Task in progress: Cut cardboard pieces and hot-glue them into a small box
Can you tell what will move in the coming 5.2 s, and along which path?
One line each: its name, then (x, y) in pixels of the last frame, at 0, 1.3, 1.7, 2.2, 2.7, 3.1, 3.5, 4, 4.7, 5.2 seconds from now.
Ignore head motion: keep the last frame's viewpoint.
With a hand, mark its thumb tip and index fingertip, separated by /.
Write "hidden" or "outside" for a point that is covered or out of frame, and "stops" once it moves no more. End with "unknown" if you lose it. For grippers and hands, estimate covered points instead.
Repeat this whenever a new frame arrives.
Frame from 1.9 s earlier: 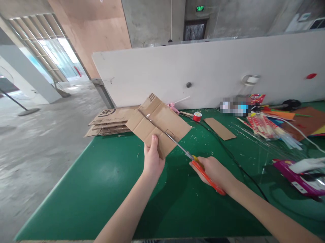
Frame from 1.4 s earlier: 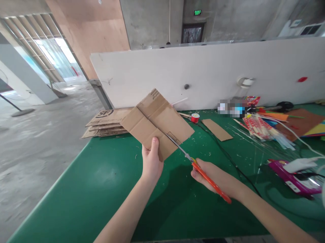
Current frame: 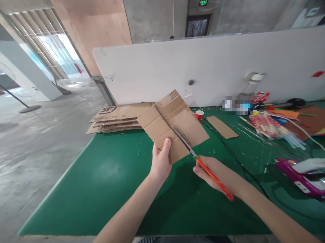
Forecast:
scissors with orange and yellow handles: (199, 161) (189, 137) (192, 141) (193, 141) (195, 144) (194, 143) (194, 144) (190, 144) (220, 136) (210, 142)
creased brown cardboard piece: (170, 127) (166, 108) (173, 107) (175, 107) (177, 108) (177, 110) (175, 113) (170, 110) (191, 133) (183, 131)
left hand: (168, 138)/(165, 133) (167, 116)/(164, 114) (173, 118)/(169, 115) (174, 118)/(170, 114) (176, 119)/(172, 115) (176, 119)/(172, 116) (175, 120)/(171, 117) (165, 112)/(163, 112) (171, 132)/(175, 130) (168, 134)/(170, 133)
right hand: (191, 165)/(202, 172) (183, 138)/(184, 145) (183, 144)/(192, 148) (185, 146)/(188, 149) (185, 145)/(192, 152) (187, 144)/(197, 154) (184, 145)/(195, 154) (183, 145)/(190, 155) (218, 122)/(198, 131) (194, 140)/(188, 133)

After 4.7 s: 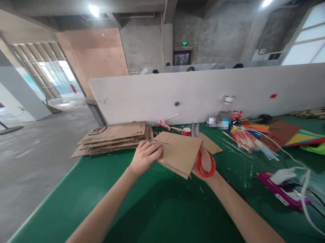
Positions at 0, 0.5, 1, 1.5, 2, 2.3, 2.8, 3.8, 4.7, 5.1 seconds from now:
scissors with orange and yellow handles: (202, 154) (193, 161) (198, 153) (166, 190) (177, 179) (190, 161) (185, 156) (190, 157) (189, 160) (188, 163)
creased brown cardboard piece: (176, 153) (168, 151) (178, 141) (150, 164) (142, 148) (137, 143) (141, 144) (153, 150) stops
left hand: (158, 152)/(161, 150) (154, 155)/(156, 154) (167, 164)/(166, 156) (144, 140)/(149, 149) (136, 140)/(138, 134) (127, 139)/(128, 132) (131, 139)/(132, 132) (143, 146)/(144, 140) stops
right hand: (199, 141)/(182, 150) (179, 160)/(175, 153) (181, 154)/(182, 150) (174, 173)/(170, 172) (177, 194)/(179, 175) (187, 172)/(195, 167) (182, 166)/(190, 161) (186, 166)/(197, 161) (186, 166)/(199, 164) (185, 171)/(199, 169)

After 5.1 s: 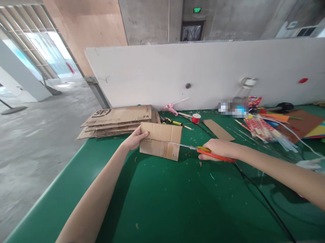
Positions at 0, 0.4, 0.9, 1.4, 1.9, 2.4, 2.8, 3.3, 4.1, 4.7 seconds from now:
scissors with orange and yellow handles: (199, 150) (196, 151) (198, 147) (193, 157) (203, 145) (206, 147) (211, 149) stops
creased brown cardboard piece: (161, 138) (164, 139) (166, 138) (177, 137) (157, 129) (162, 144) (160, 147) (150, 136) (147, 145) (152, 148)
taped cardboard strip: hidden hidden hidden (165, 208) (165, 208) (165, 208) (157, 206) (159, 205) (219, 122) (211, 124)
plain cardboard strip: (218, 130) (218, 130) (218, 130) (218, 130) (218, 130) (218, 130) (218, 130) (218, 130) (218, 130) (209, 126)
left hand: (150, 132)/(151, 126) (152, 132)/(152, 126) (154, 132)/(154, 126) (160, 134)/(161, 126) (147, 128)/(145, 126) (154, 143)/(150, 139) (161, 152)/(161, 140) (155, 138)/(149, 131) (150, 146)/(146, 140) (155, 148)/(151, 142)
right hand: (197, 158)/(211, 157) (195, 159)/(207, 160) (196, 153)/(212, 152) (200, 154)/(205, 155) (201, 151)/(214, 152) unknown

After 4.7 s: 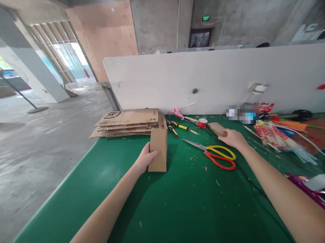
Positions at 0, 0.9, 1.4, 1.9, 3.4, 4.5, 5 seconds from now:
scissors with orange and yellow handles: (211, 153) (211, 153) (211, 153) (211, 154) (195, 170) (194, 172) (192, 173)
creased brown cardboard piece: (158, 150) (160, 156) (159, 149) (154, 144) (159, 139) (165, 144) (165, 145)
taped cardboard strip: (218, 129) (152, 112) (150, 116) stops
plain cardboard strip: (216, 131) (153, 114) (153, 118) stops
left hand: (161, 150)/(157, 144) (162, 156)/(159, 143) (162, 150)/(158, 142) (156, 141)/(154, 141) (155, 135)/(156, 136) (164, 139)/(162, 141) (163, 141)/(162, 142)
right hand: (218, 137)/(221, 132) (154, 121)/(157, 114) (164, 125)/(166, 117) (218, 161)/(215, 157) (190, 173)/(197, 180) (187, 179)/(200, 181) (187, 177)/(197, 183)

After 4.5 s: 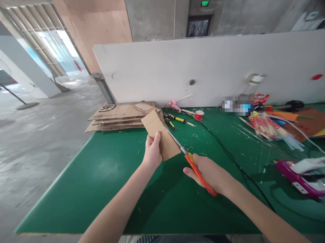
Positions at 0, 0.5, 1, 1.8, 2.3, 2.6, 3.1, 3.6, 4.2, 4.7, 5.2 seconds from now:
scissors with orange and yellow handles: (189, 159) (187, 160) (187, 161) (189, 155) (189, 156) (188, 156) (191, 155) (191, 156) (194, 156) (196, 153) (201, 156)
creased brown cardboard piece: (161, 135) (161, 137) (161, 137) (166, 140) (166, 140) (167, 141) (170, 143) (169, 143) (171, 143) (176, 147) (179, 147)
left hand: (160, 131)/(158, 132) (159, 132)/(159, 134) (159, 132)/(159, 133) (164, 134)/(163, 136) (164, 136)/(164, 137) (164, 136)/(164, 138) (171, 138)/(169, 139) (168, 138)/(169, 139) (170, 138)/(169, 139) (176, 142)/(174, 140) (178, 144)/(176, 140)
right hand: (183, 167)/(195, 169) (182, 166)/(193, 171) (182, 164)/(193, 173) (184, 161)/(194, 169) (183, 160)/(194, 170) (182, 160)/(193, 170) (184, 161)/(193, 169) (182, 158)/(190, 170) (185, 159)/(191, 171) (186, 157)/(187, 165) (188, 159)/(193, 170)

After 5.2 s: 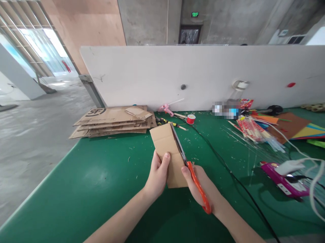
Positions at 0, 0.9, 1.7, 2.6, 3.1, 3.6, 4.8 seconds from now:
scissors with orange and yellow handles: (189, 165) (184, 156) (185, 152) (185, 153) (185, 153) (178, 160) (176, 161)
creased brown cardboard piece: (169, 155) (169, 156) (166, 151) (164, 153) (158, 152) stops
left hand: (168, 152)/(167, 146) (168, 152)/(168, 149) (167, 149)/(163, 145) (163, 149)/(153, 144) (155, 141)/(155, 140) (149, 144)/(150, 144) (149, 144)/(150, 144)
right hand: (179, 166)/(183, 178) (176, 153)/(172, 163) (173, 158)/(177, 161) unknown

